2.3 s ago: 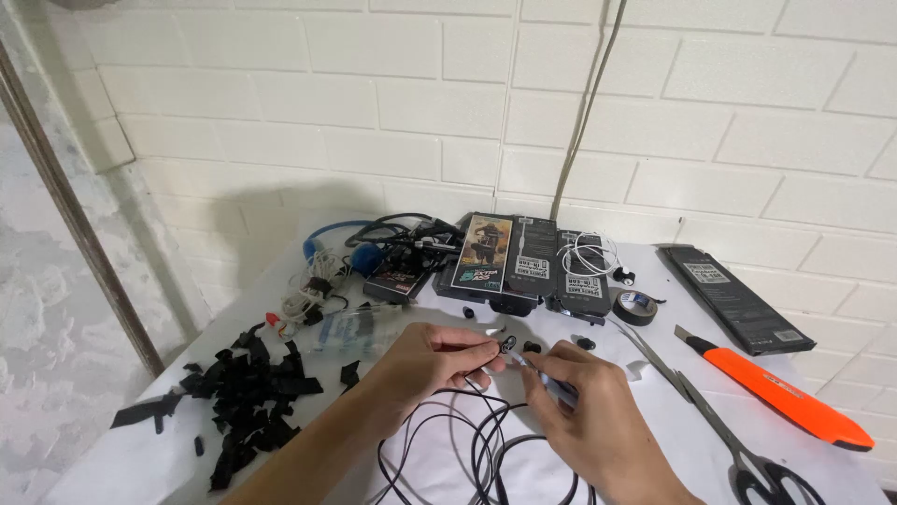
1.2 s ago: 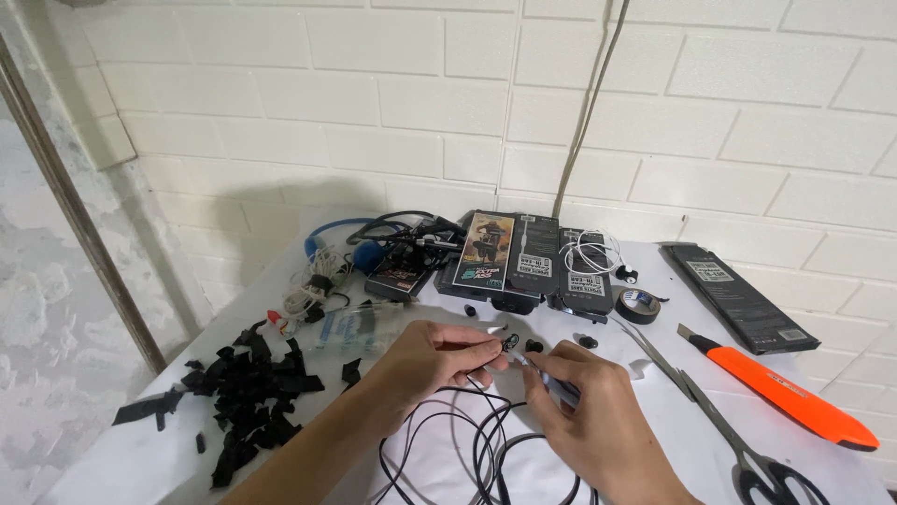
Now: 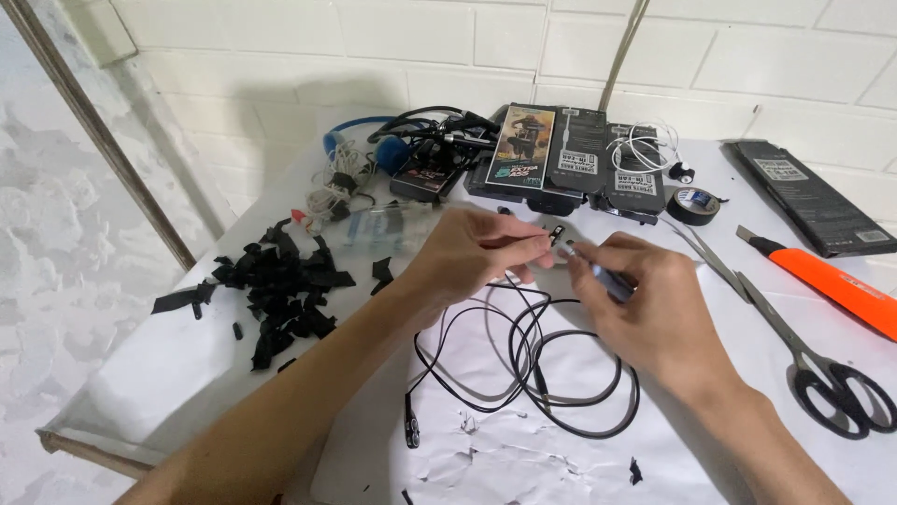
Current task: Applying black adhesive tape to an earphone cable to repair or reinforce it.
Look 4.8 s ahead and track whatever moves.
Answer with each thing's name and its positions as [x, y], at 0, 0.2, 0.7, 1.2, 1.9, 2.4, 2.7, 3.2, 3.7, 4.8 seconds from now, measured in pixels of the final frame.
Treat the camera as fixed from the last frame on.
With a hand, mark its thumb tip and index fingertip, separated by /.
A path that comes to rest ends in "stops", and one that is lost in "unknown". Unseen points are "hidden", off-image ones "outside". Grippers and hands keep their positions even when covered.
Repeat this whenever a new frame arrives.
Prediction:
left hand: [548, 249]/[555, 242] [549, 247]/[553, 241] [546, 249]/[550, 243] [537, 265]/[546, 258] [546, 262]/[548, 247] [543, 264]/[551, 252] [538, 261]/[548, 246] [546, 247]/[553, 240] [551, 244]/[555, 236] [554, 256]/[560, 242]
right hand: [572, 266]/[558, 259] [575, 261]/[562, 254] [569, 271]/[547, 259] [588, 259]/[577, 253] [581, 267]/[572, 263] [568, 282]/[555, 293] [579, 277]/[570, 276] [565, 280]/[555, 284] stops

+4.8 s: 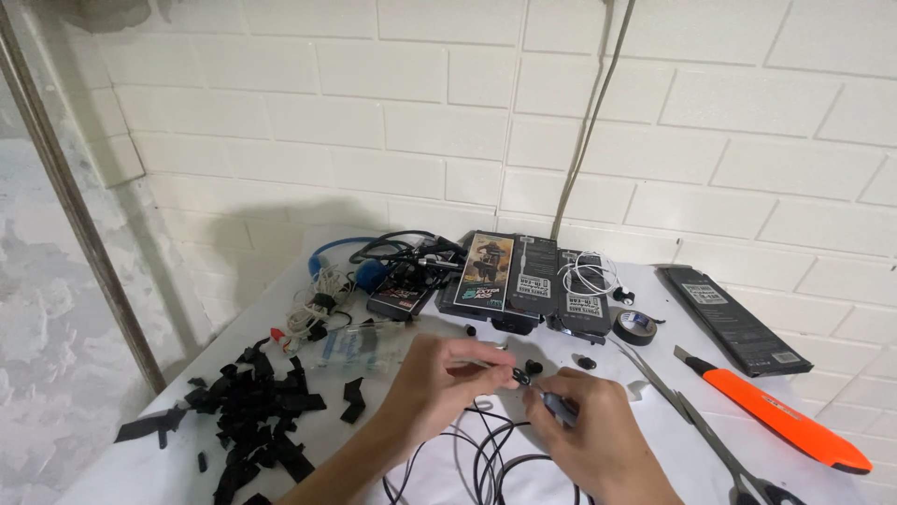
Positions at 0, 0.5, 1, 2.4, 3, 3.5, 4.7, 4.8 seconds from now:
blue-gray pen-like tool: [555, 403] [556, 401] [561, 399] [554, 406] [553, 404] [555, 403] [615, 377] [601, 377]
left hand: [512, 375]/[517, 360] [498, 355]/[501, 349] [503, 371]/[516, 356] [500, 369]/[513, 358] [502, 370]/[515, 362] [503, 370]/[514, 364] [483, 350]/[494, 336] [496, 367]/[509, 348]
right hand: [530, 397]/[522, 403] [529, 391]/[521, 396] [534, 387]/[525, 397] [524, 394]/[514, 401] [522, 391]/[512, 399] [526, 393]/[514, 400] [589, 370]/[593, 379] [574, 376]/[578, 370]

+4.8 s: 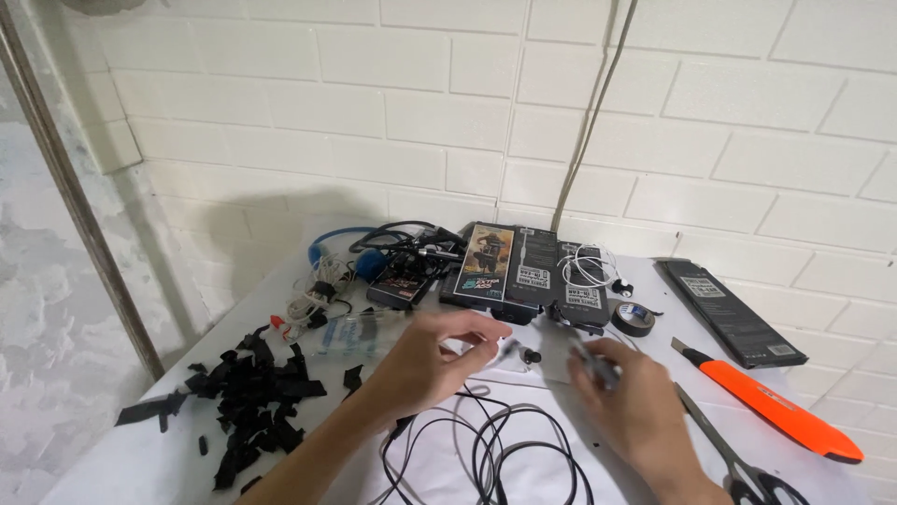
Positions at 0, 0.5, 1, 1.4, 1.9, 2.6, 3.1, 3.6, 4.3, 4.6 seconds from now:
blue-gray pen-like tool: [597, 366] [561, 365] [556, 364] [574, 359] [570, 370] [563, 385] [570, 387] [566, 389] [554, 380] [558, 390]
small black earbud shell: [531, 356] [531, 356] [537, 351] [541, 346] [526, 354] [512, 354] [514, 359] [513, 363] [502, 348] [502, 349]
left hand: [494, 355]/[508, 336] [502, 365]/[509, 357] [498, 350]/[497, 367] [460, 342]/[477, 331] [523, 372]/[523, 347] [515, 368]/[517, 351] [516, 373]/[522, 355] [514, 372]/[519, 355] [500, 363]/[507, 346] [500, 357]/[509, 348]
right hand: [571, 365]/[575, 359] [539, 371]/[545, 348] [537, 367]/[543, 359] [550, 340]/[546, 381] [536, 355]/[520, 363] [525, 372]/[509, 375] [533, 367]/[518, 375] [527, 372]/[524, 394] [526, 381]/[521, 364] [527, 379]/[515, 368]

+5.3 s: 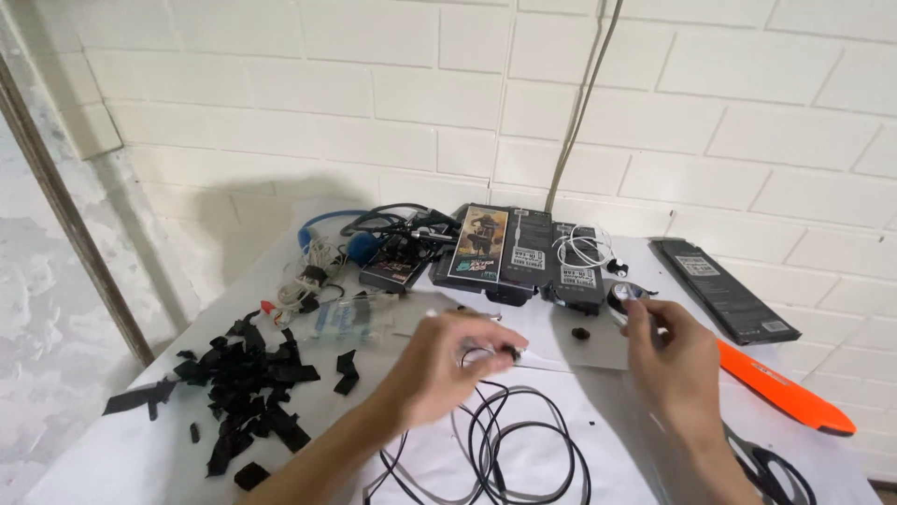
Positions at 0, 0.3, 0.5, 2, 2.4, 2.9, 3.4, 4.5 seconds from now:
blue-gray pen-like tool: [642, 316] [603, 330] [594, 329] [558, 362] [553, 352] [553, 356] [558, 358] [555, 367]
small black earbud shell: [510, 352] [518, 383] stops
small black earbud shell: [580, 334] [580, 334] [570, 323] [500, 331] [500, 326] [490, 326] [497, 327] [498, 335]
left hand: [509, 362]/[524, 345] [528, 392]/[529, 376] [516, 336]/[520, 332] [498, 344]/[512, 331] [504, 334]/[506, 310] [504, 338]/[501, 314] [511, 337]/[511, 314] [512, 348]/[513, 324]
right hand: [633, 305]/[625, 311] [583, 334]/[595, 325] [571, 334]/[571, 334] [525, 353]/[513, 339] [518, 343]/[516, 336] [516, 342]/[515, 338] [530, 347]/[526, 337] [526, 356]/[517, 350]

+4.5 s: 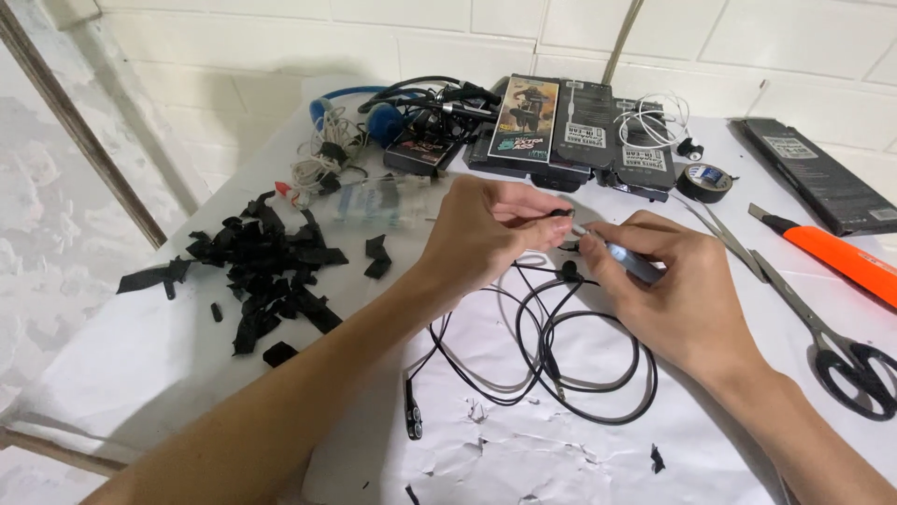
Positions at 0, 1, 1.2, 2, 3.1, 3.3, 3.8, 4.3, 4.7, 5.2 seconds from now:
right hand: [588, 244]/[574, 239] [592, 242]/[582, 230] [592, 241]/[582, 231] [593, 245]/[583, 236] [593, 253]/[578, 247] [590, 254]/[577, 250] [590, 257]/[581, 244] [596, 239]/[585, 219] [590, 248]/[586, 227] [588, 248]/[581, 237]

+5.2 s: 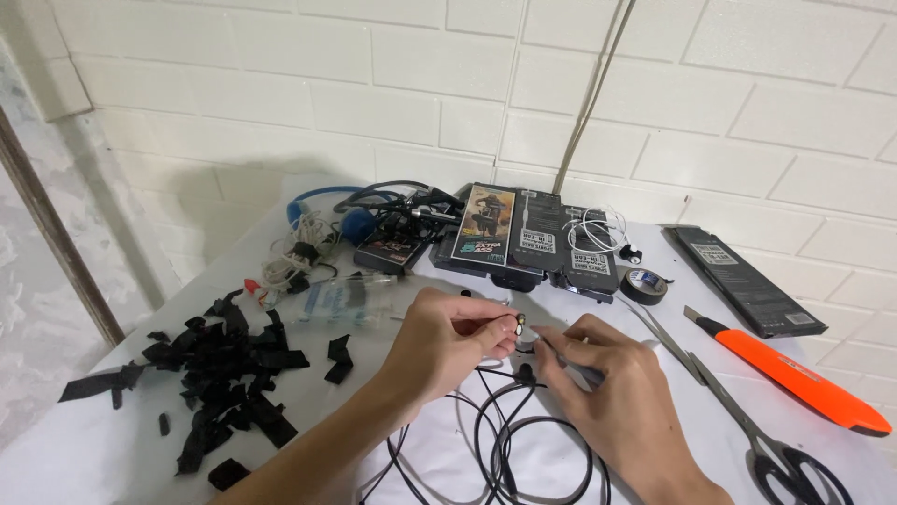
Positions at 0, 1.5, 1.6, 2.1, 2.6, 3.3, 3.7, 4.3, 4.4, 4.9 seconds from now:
small black earbud shell: [519, 323] [519, 333] [519, 333] [519, 327] [519, 324] [516, 326] [509, 311] [514, 332] [507, 327] [500, 310]
left hand: [514, 327]/[516, 317] [511, 335]/[520, 322] [511, 338]/[519, 322] [511, 333]/[520, 319] [512, 335]/[517, 320] [514, 334]/[517, 315] [511, 319]/[509, 307] [523, 346]/[527, 333] [514, 339]/[518, 324] [510, 322]/[517, 294]

